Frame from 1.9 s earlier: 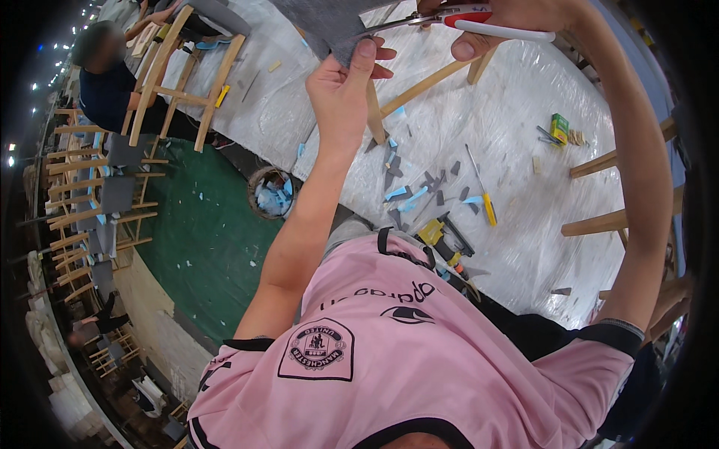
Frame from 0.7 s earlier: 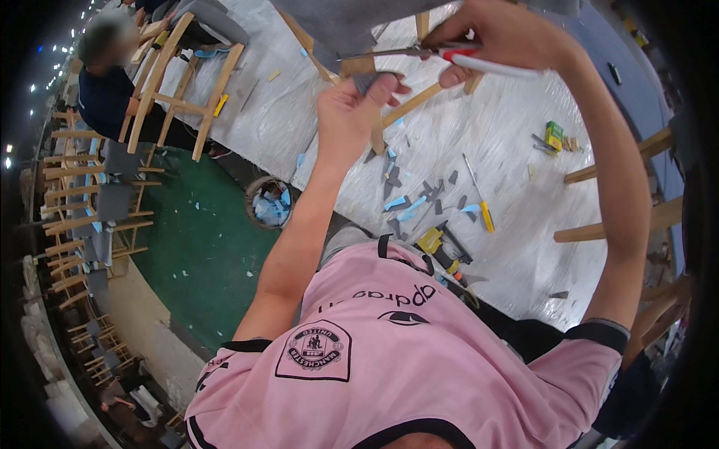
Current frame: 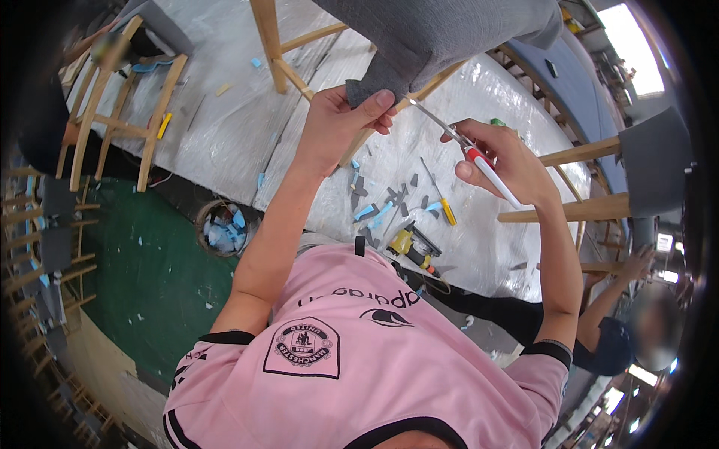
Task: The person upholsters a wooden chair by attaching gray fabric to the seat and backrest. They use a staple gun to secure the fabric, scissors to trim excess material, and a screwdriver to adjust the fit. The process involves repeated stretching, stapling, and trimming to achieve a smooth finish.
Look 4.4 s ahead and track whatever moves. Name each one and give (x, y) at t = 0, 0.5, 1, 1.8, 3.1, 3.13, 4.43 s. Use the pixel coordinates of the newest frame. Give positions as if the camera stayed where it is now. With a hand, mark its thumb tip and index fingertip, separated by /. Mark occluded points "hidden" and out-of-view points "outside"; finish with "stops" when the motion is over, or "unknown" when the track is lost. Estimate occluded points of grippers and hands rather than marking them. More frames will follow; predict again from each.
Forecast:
wooden chair with gray upholstery: (393, 28) (393, 28) (393, 28) (393, 28) outside outside outside
red and white scissors: (472, 152) (431, 134) (382, 234) (402, 355) (380, 195) stops
yellow-handled screwdriver: (442, 199) (442, 199) (442, 199) (442, 199) (421, 198) (418, 194) (330, 7)
gray fabric scrap: (365, 92) (379, 100) hidden hidden hidden hidden hidden
left hand: (386, 96)/(387, 104) (400, 114)/(399, 122) (380, 222)/(385, 244) (419, 274)/(436, 266) outside unknown
right hand: (449, 171)/(453, 146) (417, 165)/(445, 140) (376, 246)/(389, 222) (393, 349)/(399, 353) (420, 205)/(415, 197) (415, 198)/(409, 189) (333, 59)/(349, 32)

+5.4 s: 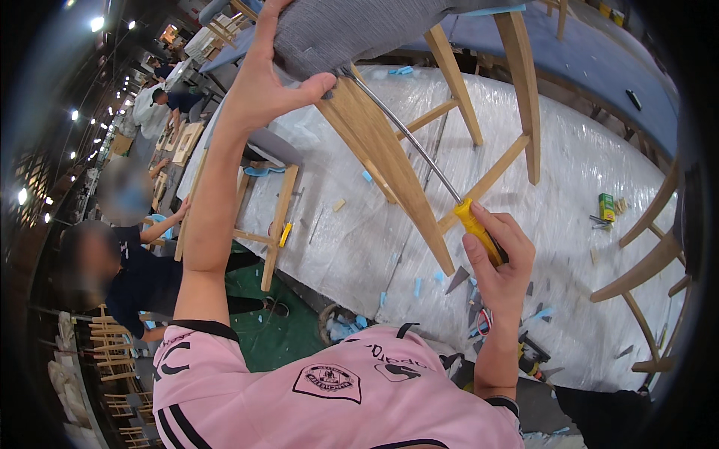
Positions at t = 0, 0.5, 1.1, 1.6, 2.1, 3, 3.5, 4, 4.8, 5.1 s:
wooden chair with gray upholstery: (388, 67) (396, 62) (385, 76) (388, 78) (392, 70) (389, 98) (478, 131) (556, 152) (582, 134) (593, 134)
yellow-handled screwdriver: (444, 182) (435, 166) (450, 204) (459, 212) (430, 173) (443, 171) (525, 274) (601, 338) (619, 381) (616, 379)
left hand: (330, 82)/outside (336, 79)/(331, 5) (333, 107)/(331, 13) (333, 108)/(333, 18) (348, 115)/(348, 21) (366, 142)/(354, 17) (504, 271)/(529, 138) unknown
right hand: (463, 238)/(473, 206) (435, 213)/(445, 191) (463, 254)/(475, 227) (474, 267)/(485, 238) (437, 216)/(448, 196) (442, 214)/(454, 191) (475, 265)/(474, 264) (556, 313)/(548, 310) (567, 399)/(595, 386) (564, 399)/(594, 389)

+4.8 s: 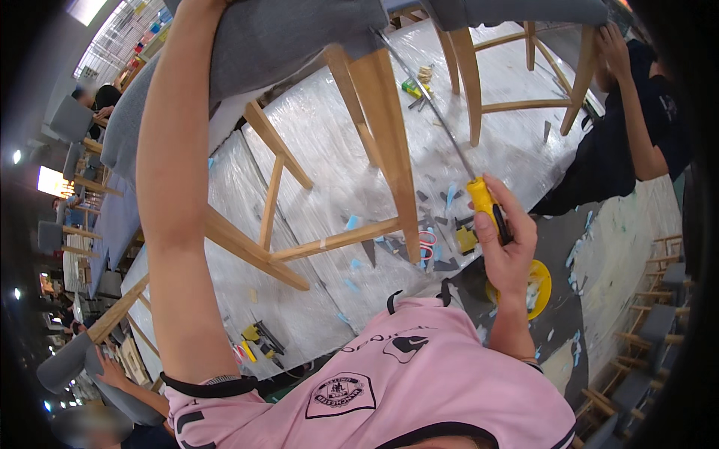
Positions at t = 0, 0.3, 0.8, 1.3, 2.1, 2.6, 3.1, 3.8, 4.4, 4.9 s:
wooden chair with gray upholstery: (292, 90) (293, 83) (322, 68) (291, 79) (294, 77) (295, 65) (287, 58) (327, 49) (299, 54) (314, 43)
yellow-handled screwdriver: (461, 155) (456, 159) (443, 147) (457, 148) (488, 138) (415, 122) (456, 146) (439, 142) (421, 140) (413, 116)
left hand: outside outside outside outside outside outside (331, 19)/outside (369, 38)/outside (353, 24)/outside (363, 27)/(376, 3)
right hand: (476, 215)/(486, 180) (471, 219)/(483, 183) (435, 202)/(449, 174) (467, 205)/(477, 173) (509, 199)/(520, 161) (422, 168)/(433, 143) (469, 194)/(477, 164) (443, 191)/(453, 163) (433, 184)/(443, 156) (429, 153)/(435, 125)

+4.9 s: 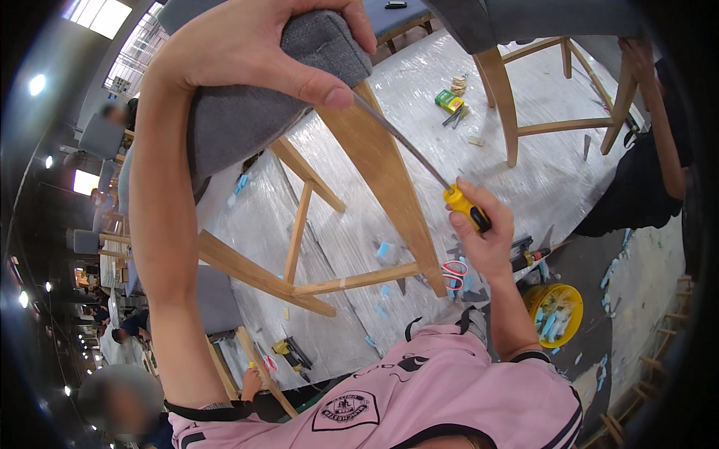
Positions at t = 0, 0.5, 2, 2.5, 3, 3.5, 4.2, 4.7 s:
wooden chair with gray upholstery: (286, 129) (265, 144) (281, 124) (271, 127) (267, 119) (276, 104) (284, 102) (302, 107)
yellow-handled screwdriver: (433, 171) (445, 181) (424, 174) (419, 172) (414, 202) (412, 163) (409, 184) (430, 190)
left hand: (343, 100)/(363, 49) (361, 34)/(345, 27) (341, 83)/(347, 30) (356, 38)/(361, 31) (360, 18)/(335, 19) (356, 7)/(354, 28) (320, 82)/(348, 47) (298, 79)/(330, 40)
right hand: (449, 215)/(457, 182) (465, 224)/(472, 191) (442, 217)/(448, 182) (431, 217)/(440, 184) (413, 254)/(425, 220) (419, 219)/(422, 183) (424, 232)/(424, 200) (450, 227)/(433, 201)

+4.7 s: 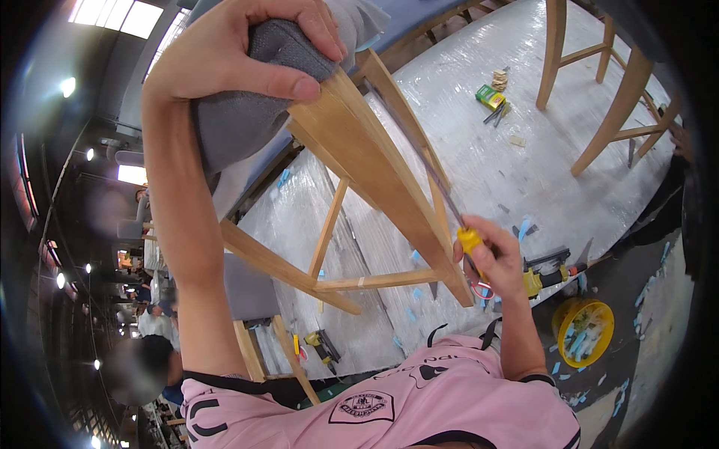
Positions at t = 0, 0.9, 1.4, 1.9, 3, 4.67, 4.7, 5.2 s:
wooden chair with gray upholstery: (298, 135) (321, 122) (319, 112) (271, 130) (269, 140) (269, 170) (264, 175) (266, 164)
yellow-handled screwdriver: (452, 208) (402, 178) (397, 170) (578, 81) (582, 200) (436, 142) (435, 137) (415, 147)
left hand: (290, 105)/(322, 57) (262, 105)/(307, 61) (262, 105)/(300, 64) (274, 0)/outside (182, 105)/(192, 101) (160, 125)/(174, 130) (161, 123)/(175, 128) (155, 117)/(170, 129)
right hand: (470, 250)/(455, 220) (451, 213)/(425, 191) (440, 209)/(423, 187) (601, 100)/(565, 59) (596, 226)/(555, 198) (483, 185)/(466, 146) (488, 179)/(471, 141) (472, 181)/(459, 150)

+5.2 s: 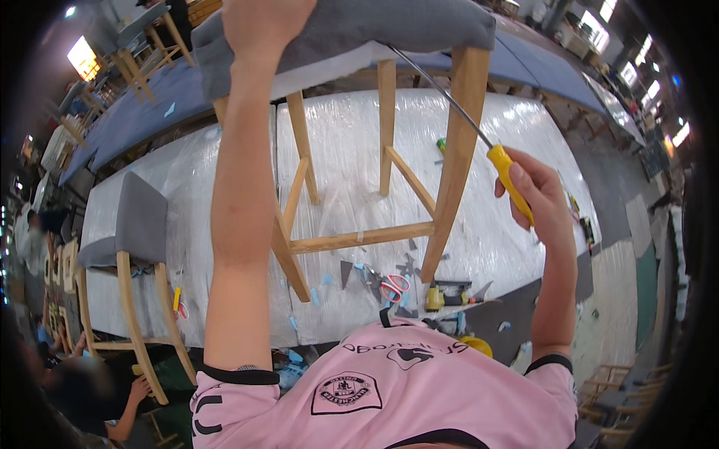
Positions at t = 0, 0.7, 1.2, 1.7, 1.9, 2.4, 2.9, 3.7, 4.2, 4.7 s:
wooden chair with gray upholstery: (348, 79) (341, 74) (356, 67) (342, 75) (341, 68) (342, 74) (340, 62) (356, 90) (361, 91) (379, 94)
yellow-handled screwdriver: (481, 135) (476, 115) (473, 112) (475, 111) (467, 110) (466, 125) (470, 121) (538, 86) (523, 82) (483, 205)
left hand: outside outside outside outside outside outside outside (370, 45)/outside (357, 48)/outside (374, 57)/outside
right hand: (515, 163)/(496, 151) (512, 141)/(491, 134) (508, 140)/(489, 130) (509, 138)/(491, 128) (501, 138)/(483, 128) (499, 154)/(480, 139) (501, 152)/(489, 136) (589, 117)/(570, 91) (555, 111)/(551, 89) (551, 57)/(532, 56)

